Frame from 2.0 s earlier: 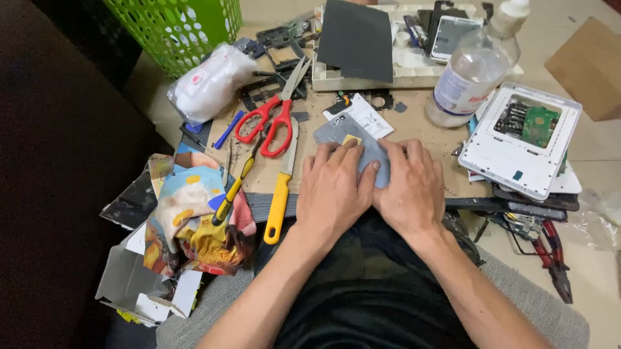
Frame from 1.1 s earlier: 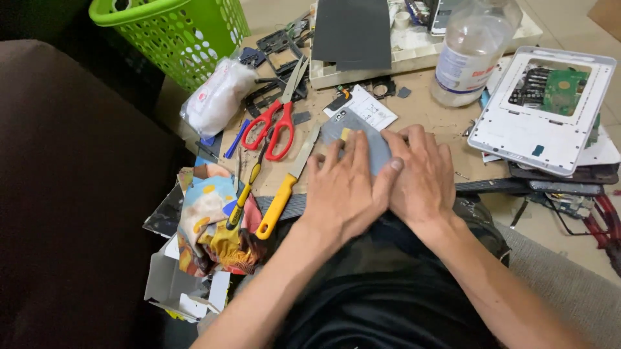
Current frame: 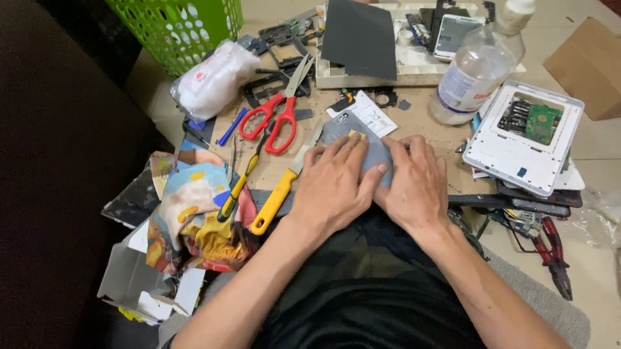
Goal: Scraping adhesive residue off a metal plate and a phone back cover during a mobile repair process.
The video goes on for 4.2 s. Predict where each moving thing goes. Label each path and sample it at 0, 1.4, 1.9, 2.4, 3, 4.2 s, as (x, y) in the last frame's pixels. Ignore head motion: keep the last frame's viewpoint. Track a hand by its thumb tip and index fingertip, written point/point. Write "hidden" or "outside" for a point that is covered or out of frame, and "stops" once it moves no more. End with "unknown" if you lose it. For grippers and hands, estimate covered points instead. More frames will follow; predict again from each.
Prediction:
small yellow sandpaper piece: (355, 136) (350, 137) (340, 126) (336, 136) (337, 134) (321, 133)
left hand: (383, 165)/(365, 142) (400, 165)/(358, 147) (392, 146)/(348, 127) (391, 158)/(348, 136) (391, 158)/(347, 135) (382, 148)/(331, 134)
right hand: (379, 169)/(384, 142) (360, 168)/(383, 143) (373, 171)/(381, 146) (381, 162)/(380, 140) (375, 162)/(382, 141) (378, 169)/(382, 144)

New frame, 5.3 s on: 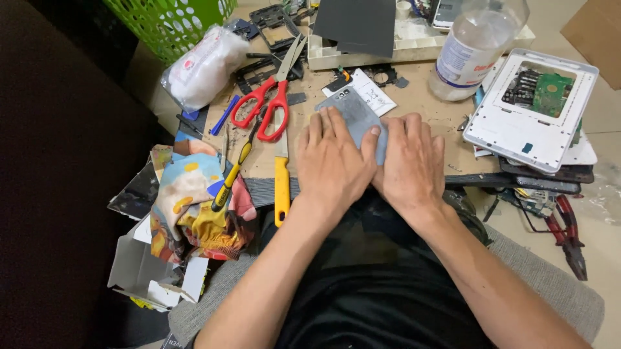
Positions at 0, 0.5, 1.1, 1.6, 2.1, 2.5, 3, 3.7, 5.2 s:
left hand: (377, 124)/(329, 110) (325, 142)/(327, 122) (342, 140)/(337, 129) (335, 125)/(330, 113) (339, 128)/(342, 120) (330, 127)/(335, 121) (347, 135)/(343, 124) (352, 123)/(354, 123) (358, 114)/(359, 113)
right hand: (374, 148)/(384, 123) (351, 150)/(387, 123) (351, 151)/(387, 122) (351, 150)/(386, 123) (351, 150)/(386, 123) (351, 152)/(386, 125) (358, 154)/(385, 123) (351, 150)/(385, 124) (356, 154)/(386, 126)

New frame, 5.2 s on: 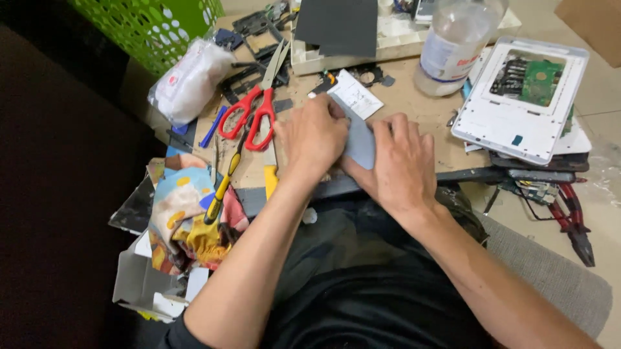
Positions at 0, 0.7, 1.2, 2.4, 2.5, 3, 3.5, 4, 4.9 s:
grey-blue phone back cover: (351, 133) (350, 135) (356, 136) (339, 128) (341, 129) (338, 126) (340, 128) (340, 131) (336, 131)
left hand: (341, 120)/(343, 118) (329, 112)/(335, 108) (343, 115)/(342, 113) (369, 148)/(355, 126) (360, 144)/(346, 124) (367, 145)/(353, 130) (365, 138)/(355, 126) (354, 152)/(346, 137) (356, 146)/(349, 129)
right hand: (343, 160)/(370, 129) (343, 161)/(369, 132) (344, 159)/(373, 129) (366, 152)/(370, 124) (360, 151)/(371, 126) (368, 152)/(369, 124) (363, 155)/(368, 125) (358, 154)/(367, 127) (356, 153)/(364, 128)

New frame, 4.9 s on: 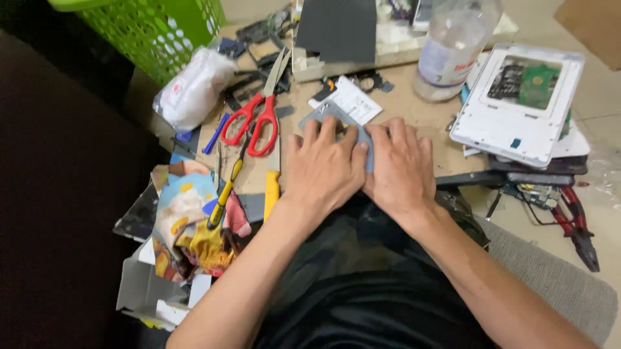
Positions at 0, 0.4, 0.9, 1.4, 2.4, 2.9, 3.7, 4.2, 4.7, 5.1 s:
small yellow sandpaper piece: (341, 128) (341, 130) (342, 125) (345, 124) (342, 129) (343, 132) (336, 133) (334, 132) (331, 125) (322, 136)
left hand: (359, 147)/(353, 131) (358, 154)/(352, 135) (360, 149)/(352, 130) (362, 142)/(357, 130) (361, 146)/(353, 131) (363, 153)/(355, 134) (357, 151)/(348, 136) (353, 148)/(346, 133) (353, 140)/(344, 125) (343, 155)/(335, 139)
right hand: (360, 154)/(368, 130) (359, 160)/(371, 129) (358, 155)/(370, 129) (362, 156)/(370, 129) (360, 151)/(371, 126) (361, 155)/(372, 130) (355, 156)/(369, 126) (353, 151)/(367, 128) (353, 158)/(365, 129) (342, 159)/(367, 129)

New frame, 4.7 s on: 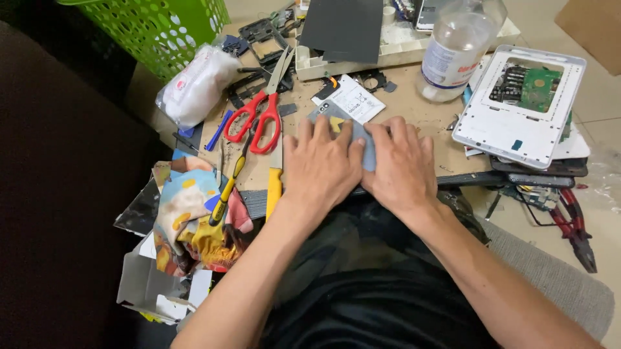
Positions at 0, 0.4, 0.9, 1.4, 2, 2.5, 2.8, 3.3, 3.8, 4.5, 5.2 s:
small yellow sandpaper piece: (336, 124) (327, 135) (321, 140) hidden hidden hidden hidden hidden (316, 139) (315, 131) (308, 146)
left hand: (358, 140)/(348, 125) (348, 154)/(339, 138) (347, 155)/(333, 141) (347, 148)/(325, 138) (338, 154)/(328, 139) (336, 156)/(329, 144) (336, 151)/(328, 140) (341, 141)/(330, 130) (340, 149)/(330, 136) (339, 140)/(327, 130) (331, 155)/(321, 153)
right hand: (357, 157)/(370, 129) (346, 158)/(371, 128) (353, 167)/(360, 129) (347, 157)/(355, 122) (344, 157)/(354, 121) (346, 155)/(352, 121) stops

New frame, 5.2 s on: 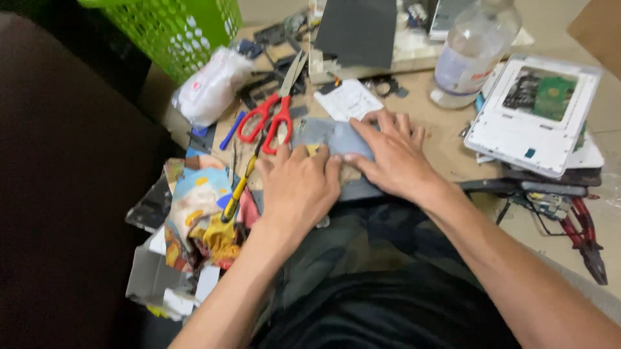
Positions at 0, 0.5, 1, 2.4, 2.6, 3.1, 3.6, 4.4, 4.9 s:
grey-blue phone back cover: (337, 141) (338, 139) (341, 138) (362, 142) (363, 143) (365, 145) (363, 144) (363, 142) (363, 148)
small yellow sandpaper piece: (313, 149) (314, 137) (318, 150) hidden hidden hidden hidden hidden hidden
left hand: (336, 158)/(326, 156) (334, 144)/(328, 139) (337, 161)/(328, 160) (346, 147)/(348, 142) (347, 147)/(346, 144) (351, 137)/(349, 136) (350, 143)/(348, 147) (349, 142)/(346, 145) (348, 133)/(347, 135)
right hand: (351, 157)/(353, 123) (348, 159)/(352, 124) (353, 156)/(359, 121) (382, 124)/(379, 126) (378, 125)/(383, 125) (376, 126)/(381, 127) (377, 125)/(382, 127) (377, 124)/(383, 128) (371, 129)/(378, 131)

